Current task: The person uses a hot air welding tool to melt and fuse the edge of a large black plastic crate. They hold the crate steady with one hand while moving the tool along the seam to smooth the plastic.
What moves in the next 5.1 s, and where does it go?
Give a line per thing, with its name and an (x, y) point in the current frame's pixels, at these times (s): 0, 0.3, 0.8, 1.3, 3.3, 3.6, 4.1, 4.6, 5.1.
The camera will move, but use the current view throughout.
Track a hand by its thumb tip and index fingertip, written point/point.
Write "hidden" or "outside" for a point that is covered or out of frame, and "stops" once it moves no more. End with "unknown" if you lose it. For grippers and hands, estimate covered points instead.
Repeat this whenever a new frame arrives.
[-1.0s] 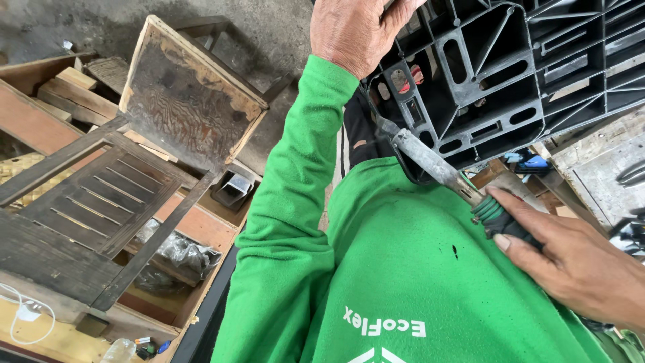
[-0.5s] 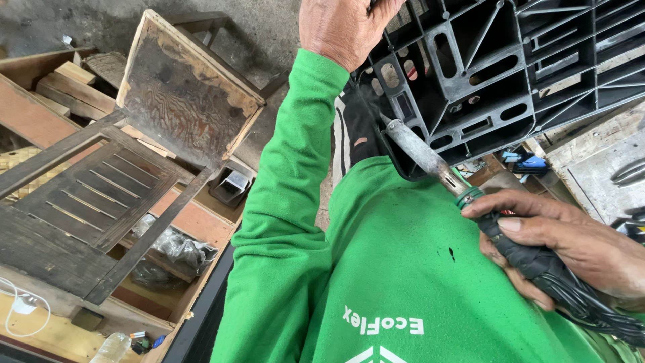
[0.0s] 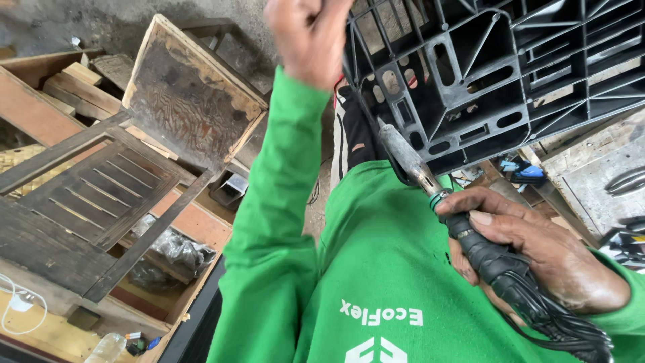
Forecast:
black plastic crate: (499, 71) (499, 71) (499, 71) (499, 71) (465, 122) (466, 118) (470, 111) (462, 105) (469, 109)
green and black welding tool with cord: (474, 240) (455, 231) (441, 199) (472, 197) (519, 201) (513, 191) (519, 193) (512, 193) (520, 187)
left hand: outside (347, 169)/(353, 174) (378, 233)/(398, 221) (278, 151)/(277, 130) (444, 79)/(441, 65) (444, 80)/(445, 60) (436, 77)/(445, 58) (433, 78)/(439, 57) (437, 82)/(445, 58)
right hand: (483, 211)/(445, 210) (479, 208)/(422, 189) (432, 239)/(400, 175) (445, 212)/(455, 172) (496, 193)/(507, 183) (482, 177)/(500, 173) (497, 186)/(509, 180) (494, 188)/(504, 178) (497, 175)/(492, 181)

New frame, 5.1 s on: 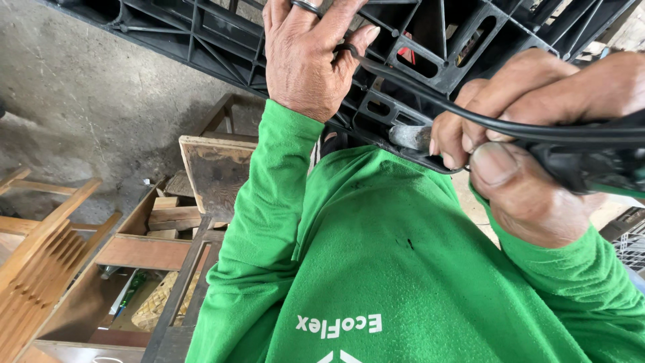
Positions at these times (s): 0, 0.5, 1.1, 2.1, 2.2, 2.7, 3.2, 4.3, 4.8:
black plastic crate: (403, 50) (408, 50) (409, 51) (403, 57) (408, 58) (390, 61) (395, 54) (376, 82) (372, 94)
green and black welding tool with cord: (549, 156) (553, 173) (554, 201) (539, 176) (523, 169) (514, 118) (529, 122) (480, 184) (476, 167)
left hand: (377, 28)/outside (379, 25)/outside (378, 27)/outside (376, 33)/outside (381, 30)/outside (372, 31)/outside (372, 31)/outside (383, 35)/(362, 13) (367, 25)/(348, 30)
right hand: (482, 153)/(488, 160) (516, 175)/(524, 156) (516, 216)/(509, 180) (476, 167)/(487, 167) (463, 160)/(480, 142) (458, 105)/(492, 86) (455, 128)/(489, 103) (421, 181)/(448, 180) (422, 147)/(452, 155)

